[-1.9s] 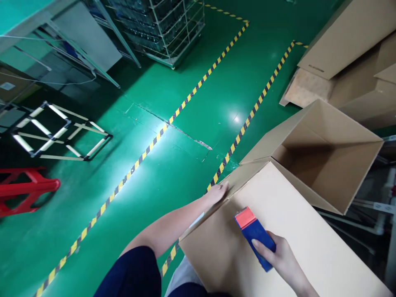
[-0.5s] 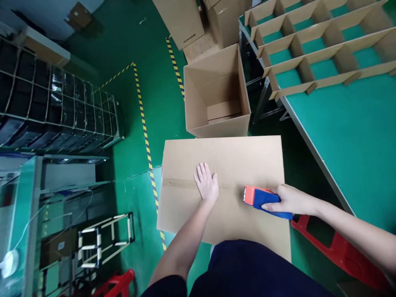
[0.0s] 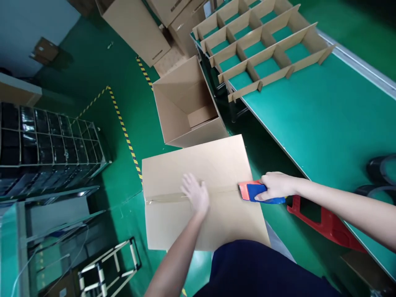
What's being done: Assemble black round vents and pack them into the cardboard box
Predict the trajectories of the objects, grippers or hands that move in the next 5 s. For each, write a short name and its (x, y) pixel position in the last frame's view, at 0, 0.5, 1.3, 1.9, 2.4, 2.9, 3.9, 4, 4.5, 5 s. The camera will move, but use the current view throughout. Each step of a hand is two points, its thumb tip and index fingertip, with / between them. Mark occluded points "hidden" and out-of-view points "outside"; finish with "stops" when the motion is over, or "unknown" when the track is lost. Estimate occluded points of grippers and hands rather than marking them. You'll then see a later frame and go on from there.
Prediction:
blue and orange tape dispenser: (260, 192) (313, 186) (309, 210) (272, 196) (262, 204) (261, 206) (261, 206) (263, 205) (289, 295) (273, 264)
closed cardboard box: (201, 196) (195, 197) (195, 195) (195, 193) (195, 193) (196, 192) (199, 192) (202, 196) (204, 190) (209, 197)
left hand: (204, 182)/(194, 173) (246, 193)/(250, 182) unknown
right hand: (256, 198)/(270, 194) (312, 192)/(324, 188) (306, 210)/(307, 216) (271, 203)/(267, 204) (257, 203)/(256, 206) (257, 208)/(254, 207) (259, 207)/(255, 207) (260, 207)/(257, 211) outside (269, 263)/(272, 275)

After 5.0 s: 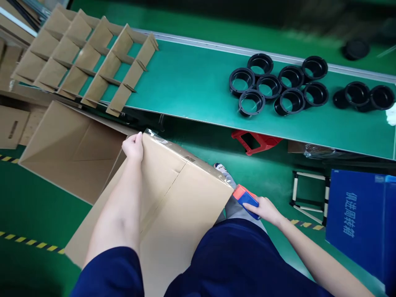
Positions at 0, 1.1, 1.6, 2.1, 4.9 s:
blue and orange tape dispenser: (247, 201) hidden outside outside hidden
closed cardboard box: (161, 210) (141, 272) (111, 290) (111, 290) (110, 296)
left hand: (139, 134)/(142, 137) (82, 257)/(84, 263) (70, 228)/(71, 232) (79, 240)/(82, 240) outside

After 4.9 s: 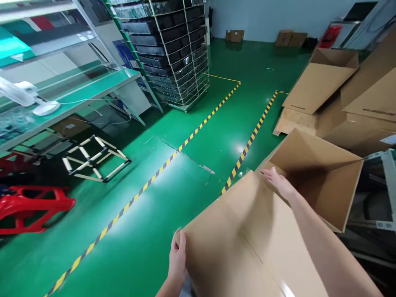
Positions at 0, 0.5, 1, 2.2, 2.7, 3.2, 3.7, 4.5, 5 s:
closed cardboard box: (254, 247) (232, 214) (230, 215) (246, 250) (255, 261) (269, 269) outside outside outside
left hand: (181, 232)/(181, 230) (182, 225)/(183, 227) (181, 229)/(178, 230) (180, 225)/(178, 221) (201, 235)/(201, 214) (213, 222)/(221, 201) outside outside outside

